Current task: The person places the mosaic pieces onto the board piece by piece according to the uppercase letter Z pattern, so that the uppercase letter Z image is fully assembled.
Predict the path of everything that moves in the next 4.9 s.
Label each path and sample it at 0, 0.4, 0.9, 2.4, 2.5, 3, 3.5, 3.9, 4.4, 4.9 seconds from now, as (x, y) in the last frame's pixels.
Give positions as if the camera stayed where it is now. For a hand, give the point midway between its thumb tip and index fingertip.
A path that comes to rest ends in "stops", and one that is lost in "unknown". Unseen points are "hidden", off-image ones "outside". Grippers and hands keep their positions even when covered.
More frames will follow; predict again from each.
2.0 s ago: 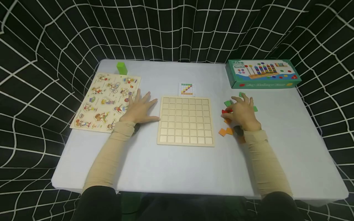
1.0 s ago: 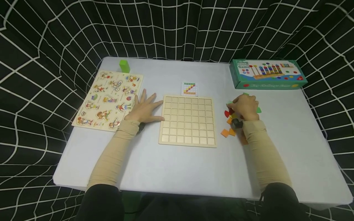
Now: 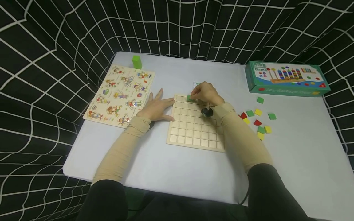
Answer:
green square mosaic tile: (250, 114) (250, 114) (250, 114) (251, 112) (250, 111) (215, 100) (192, 100) stops
green square mosaic tile: (272, 116) (272, 116) (272, 116) (272, 116) (272, 116) (272, 116) (272, 116) (272, 116) (272, 116) (265, 111)
right hand: (195, 97) (191, 98) (192, 97) (256, 114) (256, 112) (220, 98) (197, 99) (197, 98) (222, 97) (270, 109)

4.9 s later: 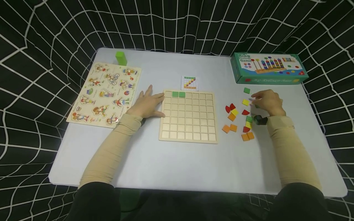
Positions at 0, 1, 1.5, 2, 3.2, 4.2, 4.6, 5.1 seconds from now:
green square mosaic tile: (250, 101) (237, 93) (195, 95) (189, 95) stops
green square mosaic tile: (247, 90) (247, 90) (247, 90) (247, 90) (245, 91) (228, 88) (201, 92) (195, 96)
right hand: (256, 99) (241, 93) (200, 93) (192, 94) (248, 91) (233, 86) (207, 90) (200, 93)

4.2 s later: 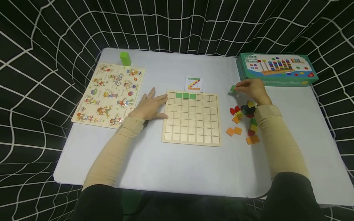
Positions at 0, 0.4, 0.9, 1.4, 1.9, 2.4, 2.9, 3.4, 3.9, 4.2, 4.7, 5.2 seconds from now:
green square mosaic tile: (233, 89) (205, 93) (199, 97) stops
green square mosaic tile: (254, 122) (254, 122) (254, 122) (254, 122) (254, 122) (254, 122) (254, 122) (255, 121) (252, 115) (228, 101) (207, 96) (207, 97)
right hand: (238, 87) (212, 91) (204, 95) (207, 93) (224, 93) (247, 101) (260, 113) (260, 121) (257, 115) (234, 99) (211, 95) (211, 94)

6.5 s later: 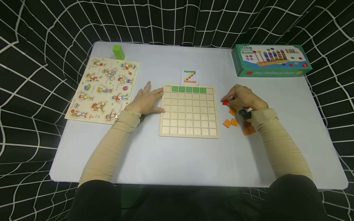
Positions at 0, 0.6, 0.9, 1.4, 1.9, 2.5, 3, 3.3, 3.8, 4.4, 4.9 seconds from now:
red quarter-circle mosaic tile: (225, 103) (223, 101) (214, 97) (204, 96) stops
yellow square mosaic tile: (247, 96) (247, 96) (247, 96) (247, 96) (247, 96) (248, 96) (249, 96) (248, 96) (220, 96) (198, 96) (197, 96)
right hand: (228, 102) (227, 102) (219, 96) (208, 96) (205, 95) (239, 91) (251, 95) (252, 97) (226, 94) (200, 95) (203, 94)

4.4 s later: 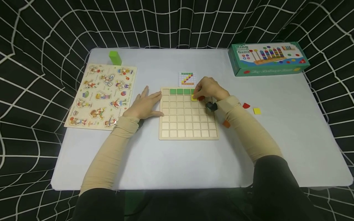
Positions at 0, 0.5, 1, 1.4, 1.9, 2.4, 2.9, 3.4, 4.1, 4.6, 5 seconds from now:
red quarter-circle mosaic tile: (246, 106) (246, 106) (246, 106) (246, 106) (245, 106) (221, 99) (197, 103) stops
right hand: (198, 96) (201, 95) (220, 93) (244, 100) (249, 106) (225, 98) (199, 103) (196, 104) (224, 99) (256, 103) (263, 111)

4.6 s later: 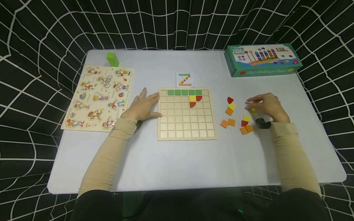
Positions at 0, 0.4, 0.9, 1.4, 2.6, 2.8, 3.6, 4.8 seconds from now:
yellow square mosaic tile: (253, 111) (254, 112) (253, 109) (221, 97) (185, 105) stops
right hand: (252, 103) (259, 110) (259, 108) (227, 95) (189, 104) (190, 102) (229, 101) (247, 119)

